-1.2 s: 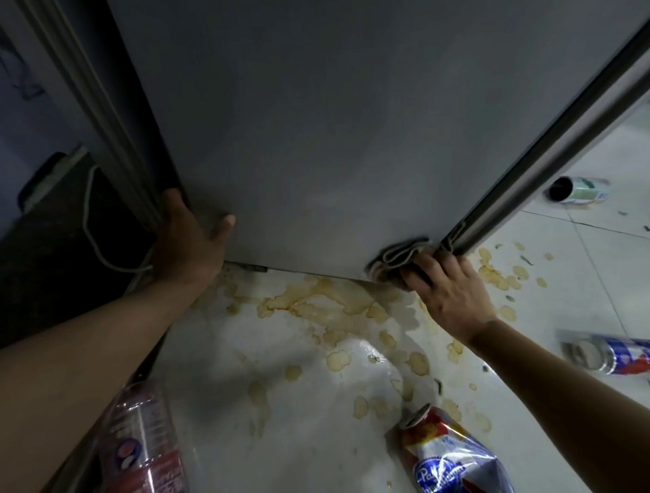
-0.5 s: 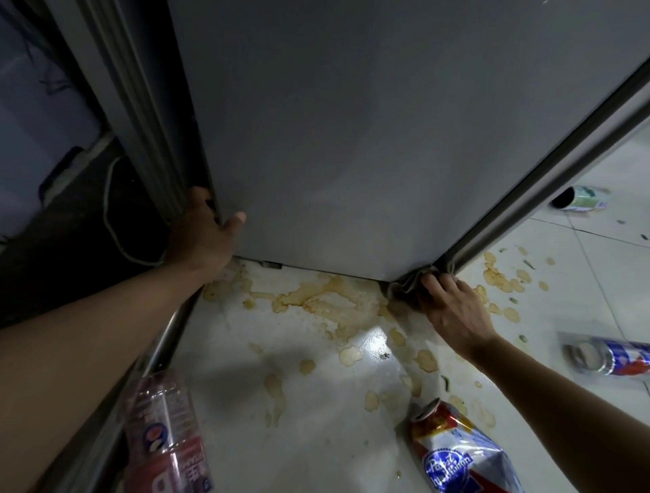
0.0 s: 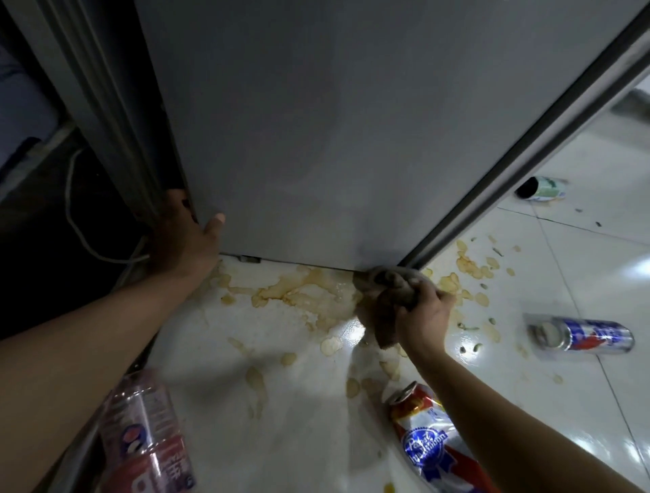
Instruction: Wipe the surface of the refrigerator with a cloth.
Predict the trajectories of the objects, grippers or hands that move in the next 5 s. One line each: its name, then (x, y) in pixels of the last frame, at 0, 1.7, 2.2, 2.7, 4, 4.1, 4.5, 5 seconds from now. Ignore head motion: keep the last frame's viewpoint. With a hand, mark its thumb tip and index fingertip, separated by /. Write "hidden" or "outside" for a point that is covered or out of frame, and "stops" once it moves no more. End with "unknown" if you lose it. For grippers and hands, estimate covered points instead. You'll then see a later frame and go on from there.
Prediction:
gray-brown cloth: (387, 299) (261, 265) (223, 251) (180, 235) hidden hidden hidden hidden
left hand: (221, 213)/(194, 194) (171, 232)/(190, 198) (131, 236)/(149, 201) (91, 236)/(110, 200) unknown
right hand: (407, 303)/(412, 281) (267, 257)/(292, 250) unknown

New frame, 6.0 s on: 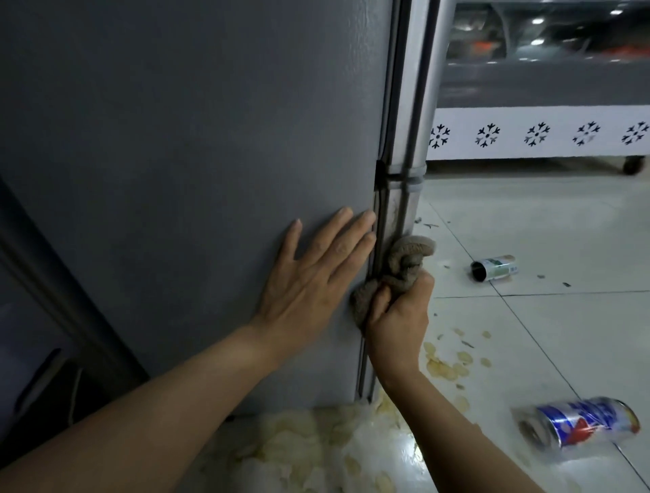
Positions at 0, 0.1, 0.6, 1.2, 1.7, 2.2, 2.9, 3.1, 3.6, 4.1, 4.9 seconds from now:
gray-brown cloth: (394, 274) (393, 296) (378, 372) (381, 412) (430, 399) hidden hidden hidden outside outside outside
left hand: (338, 265)/(369, 223) (334, 274)/(366, 235) (332, 341)/(360, 310) (320, 375)/(347, 349) (318, 393)/(364, 318) unknown
right hand: (386, 286)/(394, 271) (381, 309)/(391, 291) (373, 383)/(380, 374) (383, 410)/(393, 396) (440, 382)/(439, 364) unknown

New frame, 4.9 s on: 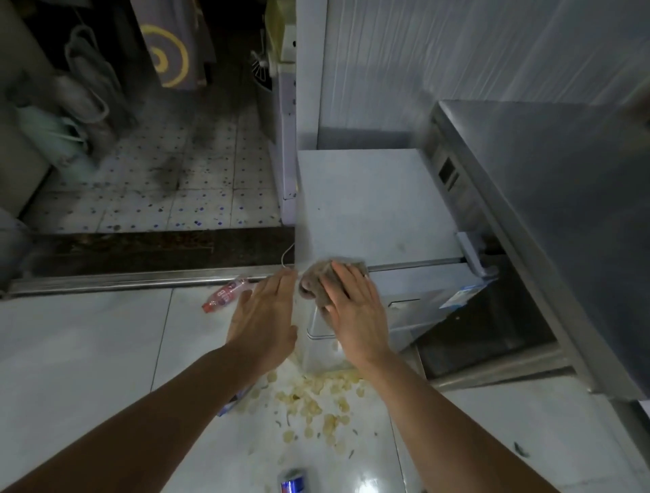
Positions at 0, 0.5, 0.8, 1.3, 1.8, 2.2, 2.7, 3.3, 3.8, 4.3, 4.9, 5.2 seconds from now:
gray-brown cloth: (325, 282) (441, 270) (448, 274) (480, 267) (466, 288) (439, 281) (420, 292) (412, 296) (329, 290) (324, 323) (360, 321) (382, 298)
left hand: (297, 324)/(294, 265) (353, 316)/(364, 269) (348, 324)/(366, 266) (343, 325)/(363, 270) (349, 325)/(358, 275) (364, 318)/(360, 276) (335, 316)/(322, 301) (325, 327)/(309, 303) (287, 327)/(269, 306) (291, 344)/(280, 321) (325, 326)/(309, 306) (334, 316)/(309, 306)
right hand: (323, 315)/(323, 281) (452, 296)/(452, 259) (451, 304)/(460, 268) (457, 284)/(504, 261) (435, 295)/(482, 282) (420, 298)/(440, 273) (413, 300)/(429, 284) (398, 305)/(413, 289) (320, 308)/(310, 288) (331, 337)/(310, 326) (366, 327)/(349, 323) (377, 306)/(382, 293)

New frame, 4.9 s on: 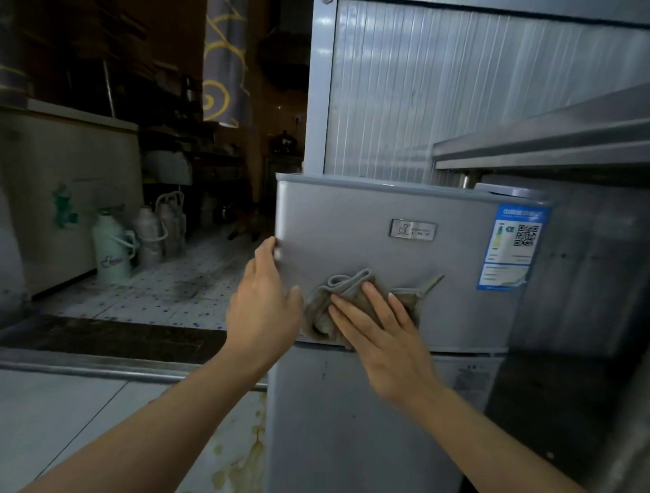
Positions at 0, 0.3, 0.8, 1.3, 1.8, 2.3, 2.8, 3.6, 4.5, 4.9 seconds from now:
gray-brown cloth: (353, 307) (375, 206) (437, 251) (512, 256) (498, 331) (451, 345) (401, 311) (327, 290) (288, 342) (400, 357)
left hand: (293, 284)/(272, 232) (309, 269)/(273, 238) (308, 270)/(272, 240) (309, 272)/(275, 240) (309, 273)/(275, 243) (305, 278)/(272, 241) (296, 327)/(274, 304) (268, 377)/(249, 328) (230, 385)/(221, 351) (278, 346)/(273, 326)
right hand: (365, 332)/(334, 300) (371, 235)/(373, 184) (409, 274)/(441, 233) (490, 268)/(534, 232) (482, 330)/(513, 309) (412, 360)/(438, 323) (369, 333)/(381, 294) (308, 318)/(295, 279) (287, 363)/(267, 339) (383, 371)/(374, 346)

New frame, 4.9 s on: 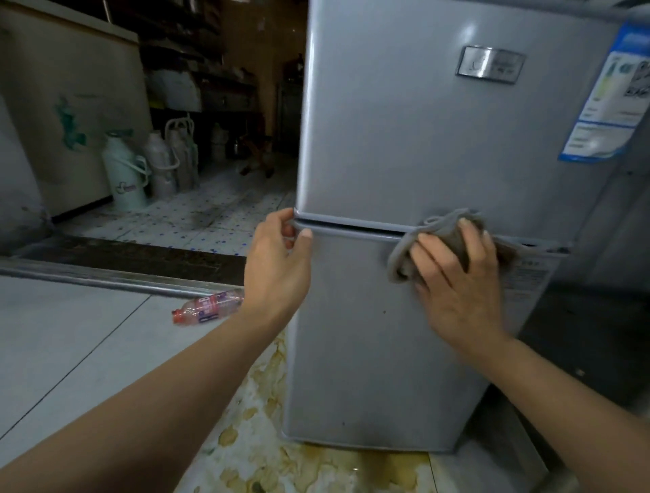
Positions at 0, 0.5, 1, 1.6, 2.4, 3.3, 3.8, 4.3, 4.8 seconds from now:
gray-brown cloth: (445, 249) (504, 255) (534, 290) (465, 301) (394, 317) (321, 267) (313, 364) (346, 318) (393, 320)
left hand: (305, 227)/(299, 208) (311, 214)/(305, 214) (304, 220)/(298, 216) (311, 262)/(303, 265) (295, 297)/(298, 285) (239, 327)/(250, 306) (242, 338)/(256, 320) (277, 335)/(291, 319) (321, 337)/(291, 320)
right hand: (421, 268)/(416, 235) (472, 270)/(485, 240) (514, 290)/(554, 279) (425, 316)/(450, 282) (400, 329)/(364, 299) (298, 290)/(292, 273) (306, 394)/(286, 382) (345, 337)/(329, 320) (391, 323)/(380, 307)

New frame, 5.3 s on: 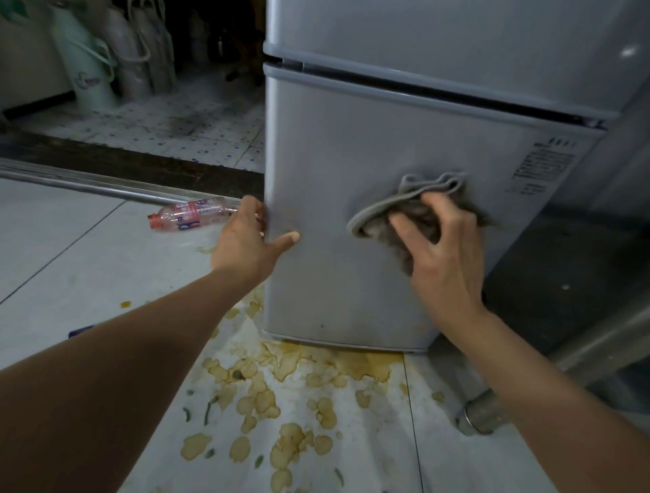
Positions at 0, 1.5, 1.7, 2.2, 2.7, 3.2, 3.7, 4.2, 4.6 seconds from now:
gray-brown cloth: (411, 213) (398, 311) (394, 279) (335, 261) (290, 249) (285, 312) (335, 338) (304, 330) (380, 342)
left hand: (300, 232)/(267, 213) (285, 264)/(266, 251) (286, 264)/(266, 250) (264, 274)/(268, 263) (225, 297)/(246, 271) (211, 313)/(233, 296) (240, 314)/(255, 292) (270, 304)/(267, 289) (275, 298)/(265, 292)
right hand: (405, 230)/(398, 202) (390, 321)/(391, 307) (396, 281)/(396, 269) (339, 266)/(326, 255) (300, 261)/(278, 241) (283, 325)/(262, 314) (332, 358)/(317, 349) (301, 352)/(277, 332) (376, 363)/(353, 347)

